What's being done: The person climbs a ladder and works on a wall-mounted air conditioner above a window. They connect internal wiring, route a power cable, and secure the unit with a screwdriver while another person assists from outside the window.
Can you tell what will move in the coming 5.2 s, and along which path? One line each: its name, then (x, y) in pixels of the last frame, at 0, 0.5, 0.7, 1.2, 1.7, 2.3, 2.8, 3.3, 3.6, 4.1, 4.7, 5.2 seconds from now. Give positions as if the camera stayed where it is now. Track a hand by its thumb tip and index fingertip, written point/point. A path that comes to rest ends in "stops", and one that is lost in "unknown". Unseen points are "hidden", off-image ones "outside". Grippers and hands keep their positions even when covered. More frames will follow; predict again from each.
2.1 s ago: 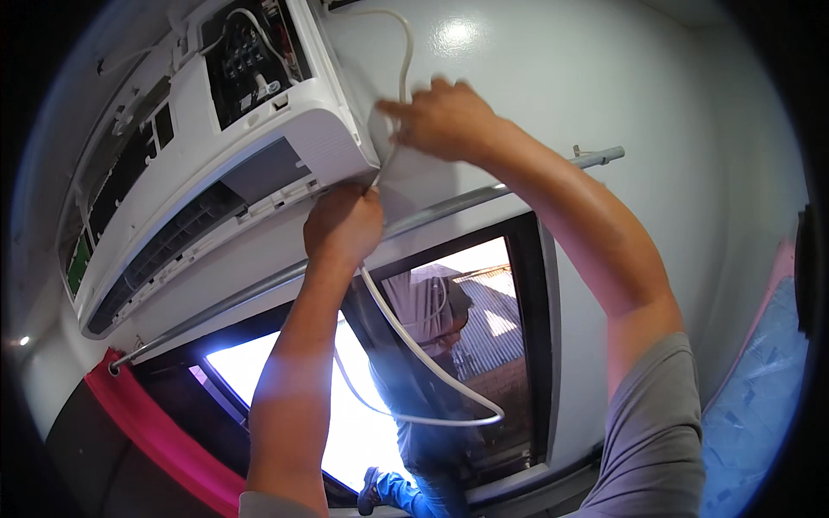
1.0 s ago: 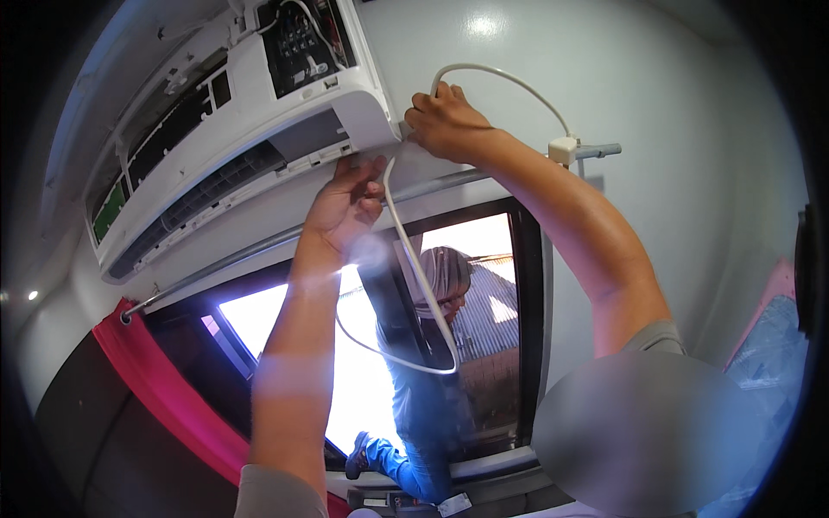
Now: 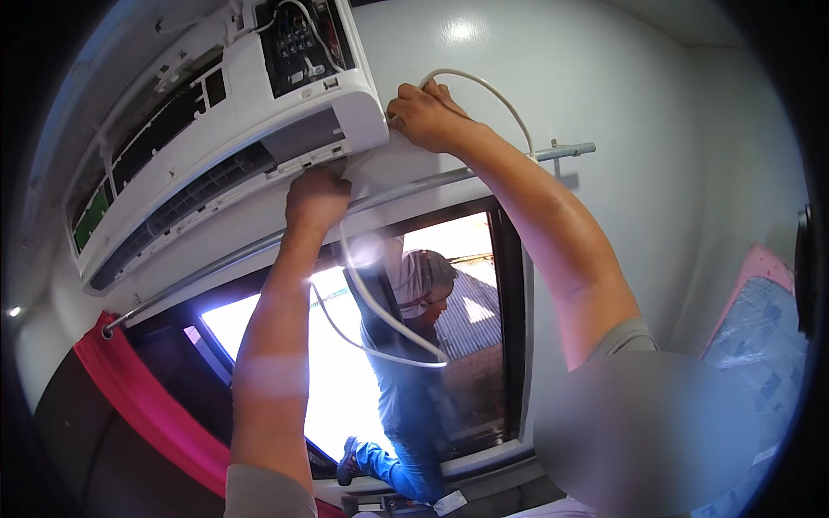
white power cord with plug: (347, 253) (361, 265) (360, 260) (338, 247) (340, 231) (368, 295) (375, 189) (414, 229) (412, 222) (412, 224) (366, 206) (375, 161)
left hand: (349, 186)/(337, 185) (345, 166)/(337, 178) (348, 174)/(339, 178) (361, 320)/(320, 298) (355, 301)/(341, 282) (309, 368)/(301, 359) (354, 213)/(338, 190) (363, 200)/(354, 189) (354, 203)/(344, 176) (345, 180)/(344, 171) (351, 220)/(343, 194) (361, 225)/(347, 169)
right hand: (395, 124)/(398, 118) (398, 124)/(403, 120) (405, 125)/(405, 117) (426, 211)/(415, 185) (340, 328)/(291, 306) (387, 304)/(408, 278) (377, 185)/(387, 190) (356, 161)/(358, 176) (350, 174)/(353, 170) (357, 180)/(354, 177) (366, 214)/(363, 178) (404, 177)/(398, 156)

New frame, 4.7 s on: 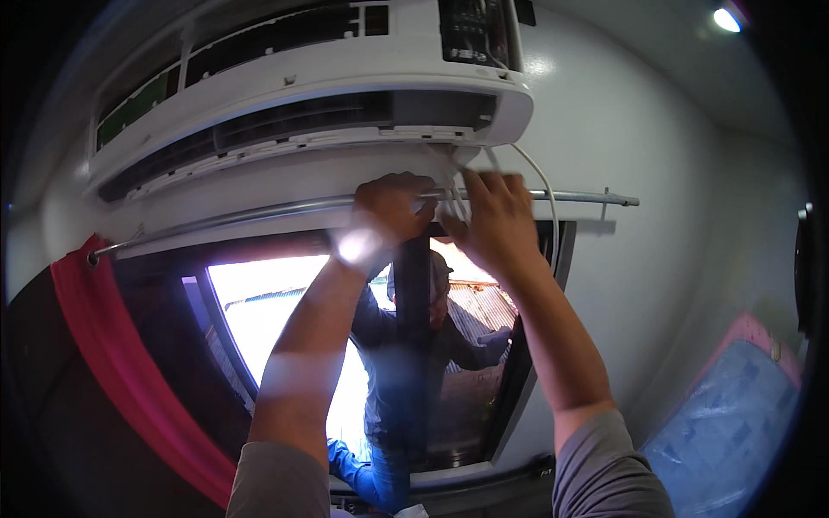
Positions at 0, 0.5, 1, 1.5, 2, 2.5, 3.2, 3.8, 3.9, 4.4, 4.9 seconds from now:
white power cord with plug: (456, 197) (470, 158) (491, 162) (473, 176) (483, 166) (479, 165) (506, 140) (498, 166) (497, 170) (494, 156) (519, 149)
left hand: (430, 206)/(429, 179) (436, 214)/(441, 157) (432, 212)/(426, 191) (441, 202)/(433, 186) (452, 186)/(434, 172) (415, 180)/(404, 160) (416, 186)/(423, 162) (304, 155)/(312, 142) (303, 158)/(313, 140) (281, 155)/(289, 137) (222, 168)/(224, 163)
right hand: (460, 203)/(469, 170) (492, 181)/(491, 161) (431, 196)/(427, 162) (502, 217)/(484, 188) (471, 211)/(471, 183) (438, 183)/(442, 178) (415, 222)/(412, 211) (437, 162)/(439, 148) (433, 166)/(437, 151) (448, 178)/(449, 156) (453, 179)/(457, 165)

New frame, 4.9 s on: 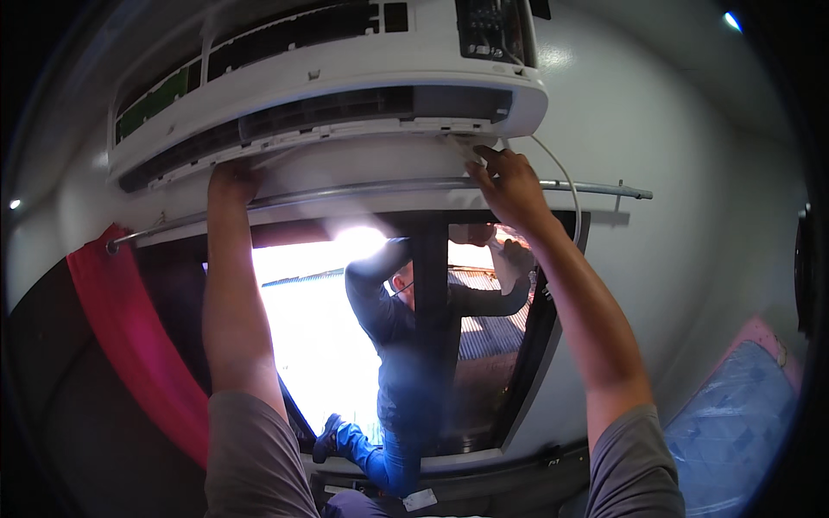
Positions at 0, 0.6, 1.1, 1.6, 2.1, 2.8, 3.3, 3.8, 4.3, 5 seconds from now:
white power cord with plug: (535, 140) (541, 143) (549, 153) (547, 146) (553, 153) (559, 160) (558, 162) (552, 166) (534, 163) (557, 167)
left hand: (242, 157)/(244, 152) (238, 171)/(229, 164) (218, 178)/(210, 180) (179, 212)/(179, 201) (190, 220)/(182, 209) (201, 211)/(197, 211) (231, 198)/(228, 197) (261, 234)/(254, 229) (238, 209)/(227, 200) (272, 171)/(269, 164)
right hand: (470, 168)/(475, 155) (475, 160)/(477, 155) (463, 169)/(454, 137) (450, 159)/(446, 148) (439, 164)/(440, 140) (462, 121)/(447, 113) (423, 156)/(415, 144) (279, 214)/(265, 188) (287, 217)/(291, 200) (268, 173)/(276, 168)

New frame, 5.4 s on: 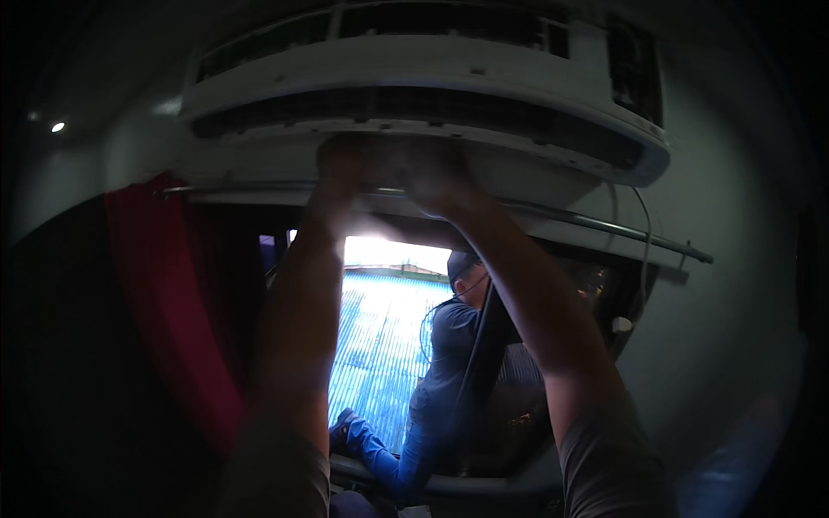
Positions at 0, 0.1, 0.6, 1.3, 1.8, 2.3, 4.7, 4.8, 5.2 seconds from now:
white power cord with plug: (646, 218) (650, 228) (660, 233) (660, 239) (645, 277) stops
left hand: (364, 154)/(361, 146) (371, 155)/(366, 146) (405, 158)/(406, 147) (513, 161)/(535, 132) (504, 154)/(527, 128) (506, 150)/(526, 121) (495, 150)/(514, 140) (472, 143)/(486, 130) (443, 134)/(448, 118)
right hand: (394, 175)/(404, 163) (386, 162)/(395, 150) (574, 180)/(556, 168) (593, 163)/(579, 144) (588, 165)/(573, 149) (634, 173)/(658, 160) (618, 166)/(647, 119) (619, 169)/(648, 123) (640, 176)/(657, 143)

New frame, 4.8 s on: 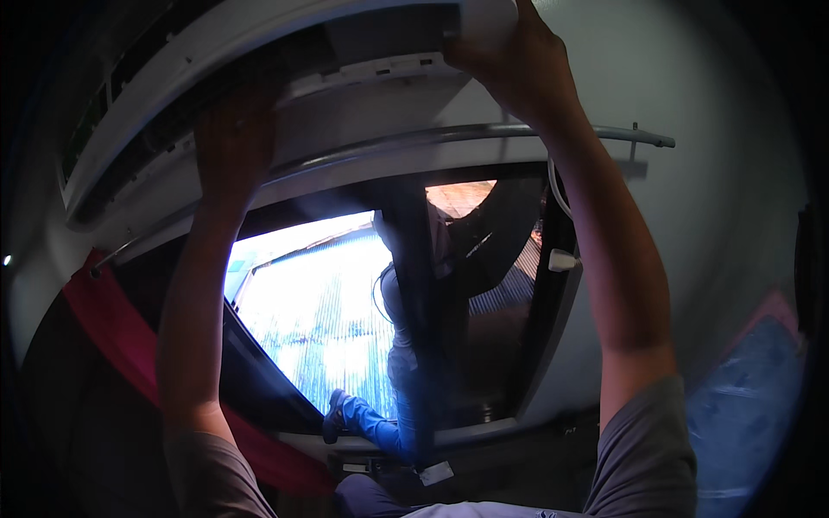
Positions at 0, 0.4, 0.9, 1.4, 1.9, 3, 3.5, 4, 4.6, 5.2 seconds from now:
white power cord with plug: (554, 184) (554, 184) (542, 140) (572, 124) outside hidden hidden hidden hidden hidden
left hand: (271, 107)/(279, 86) (253, 110)/(253, 92) (243, 114)/(249, 94) (252, 114)/(261, 91) (255, 118)/(268, 88) (341, 358)/(344, 349) (409, 478)/(406, 479) (417, 475)/(414, 473) (410, 474)/(408, 475) (412, 486)/(413, 484)
right hand: (452, 45)/outside (502, 45)/outside (525, 83)/(513, 51) (670, 195)/(671, 182) outside unknown

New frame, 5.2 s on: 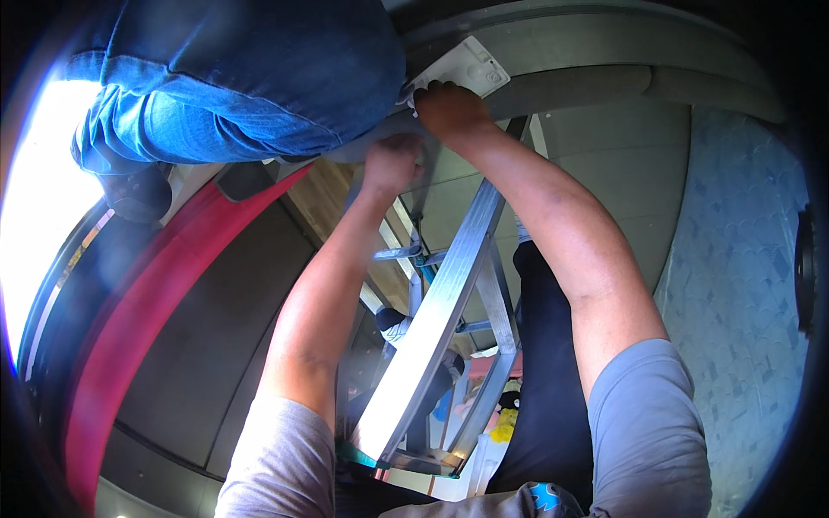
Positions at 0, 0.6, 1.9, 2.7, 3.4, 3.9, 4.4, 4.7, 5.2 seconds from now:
left hand: (420, 155)/(421, 141) (413, 132)/(421, 133) (456, 384)/(445, 373) (448, 346)/(462, 348) unknown
right hand: (430, 109)/(431, 106) (431, 104)/(434, 99) (538, 463)/(542, 441) (532, 426)/(529, 423) unknown

